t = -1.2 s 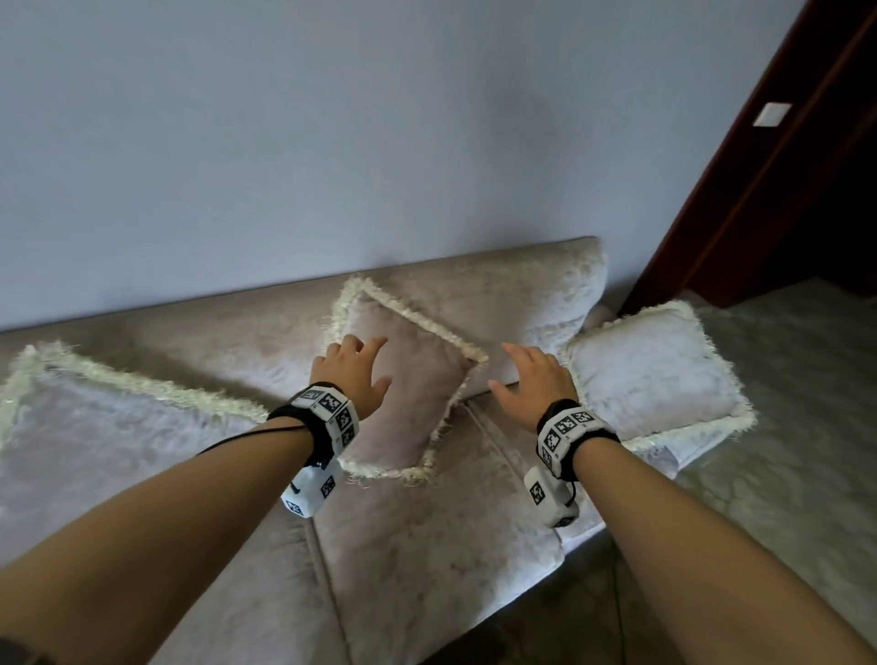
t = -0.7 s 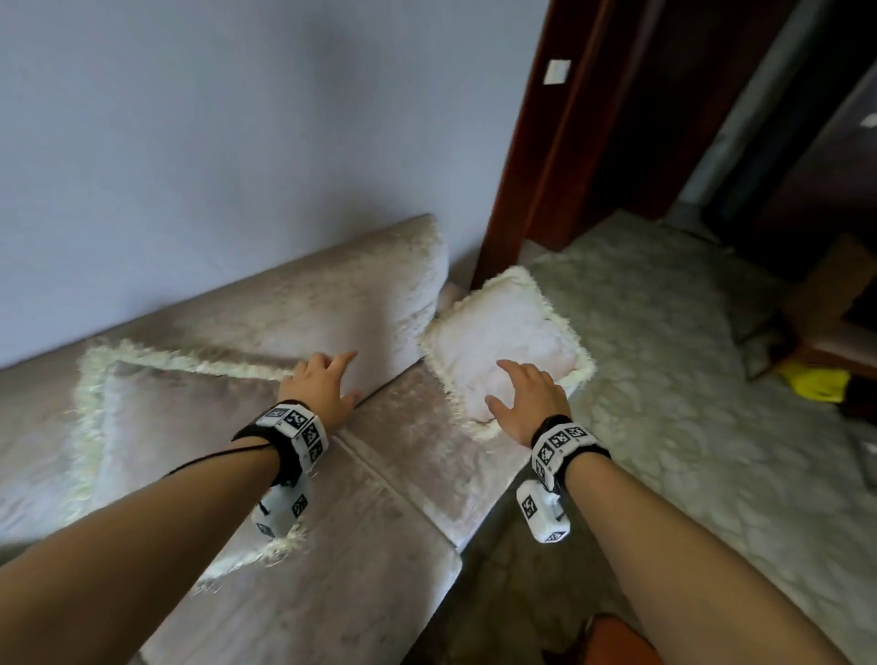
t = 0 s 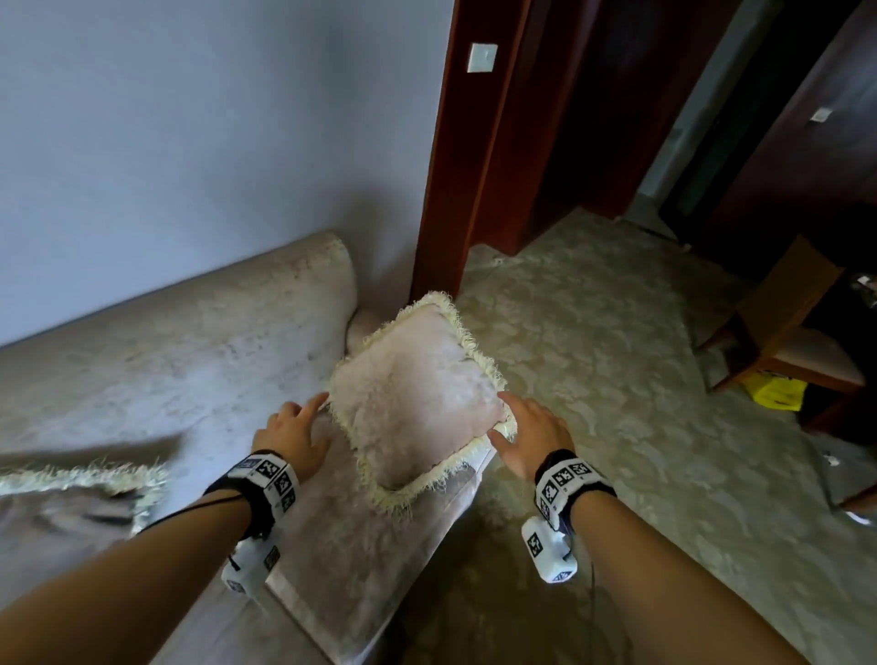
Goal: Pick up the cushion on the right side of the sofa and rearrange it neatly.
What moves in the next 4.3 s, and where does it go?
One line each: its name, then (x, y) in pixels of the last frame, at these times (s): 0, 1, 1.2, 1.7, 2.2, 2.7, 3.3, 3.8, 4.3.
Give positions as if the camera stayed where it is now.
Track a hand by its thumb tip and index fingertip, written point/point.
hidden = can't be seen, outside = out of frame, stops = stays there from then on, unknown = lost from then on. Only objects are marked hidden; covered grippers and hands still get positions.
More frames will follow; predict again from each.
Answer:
beige fringed cushion: (417, 400) (417, 400) (417, 400) (422, 389) (418, 389) (349, 369) (255, 383) (256, 394) (258, 398)
left hand: (334, 433)/(325, 393) (373, 392)/(360, 362) (384, 413)/(365, 380) (399, 432)/(362, 394) (377, 428)/(364, 391) (298, 430)/(289, 385) (228, 474)/(226, 419) (241, 491)/(234, 440) (268, 507)/(239, 480)
right hand: (491, 428)/(500, 393) (459, 352)/(455, 331) (450, 365)/(443, 335) (448, 375)/(440, 341) (446, 365)/(430, 337) (398, 338)/(374, 306) (336, 381)/(316, 349) (337, 392)/(322, 358) (328, 363)/(291, 342)

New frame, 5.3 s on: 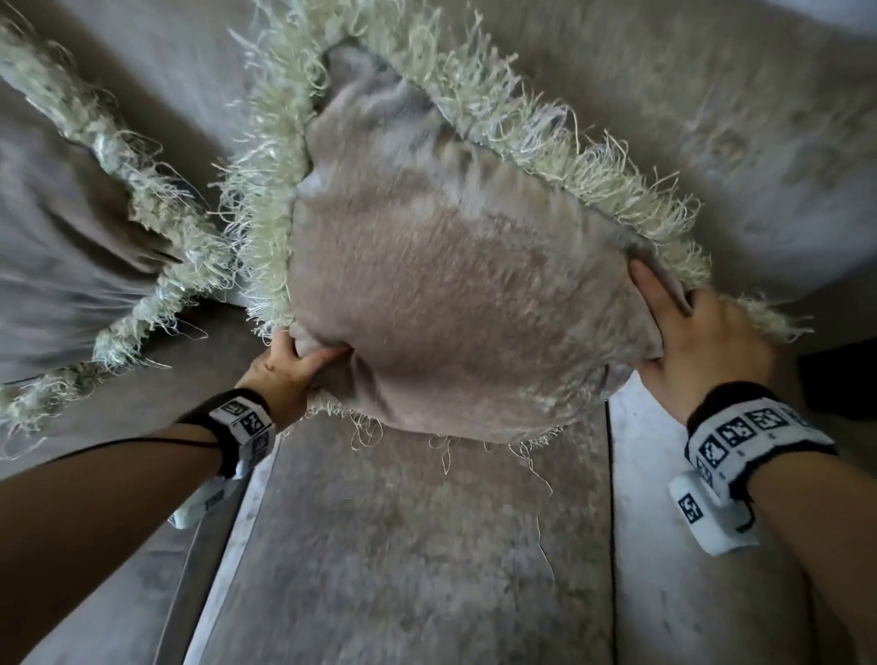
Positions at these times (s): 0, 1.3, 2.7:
beige fringed cushion: (459, 267) (471, 303) (524, 264)
left hand: (320, 407)/(348, 351) (310, 376)/(332, 242) (349, 338)/(372, 239)
right hand: (633, 366)/(641, 262) (570, 436)/(630, 325) (648, 402)/(680, 323)

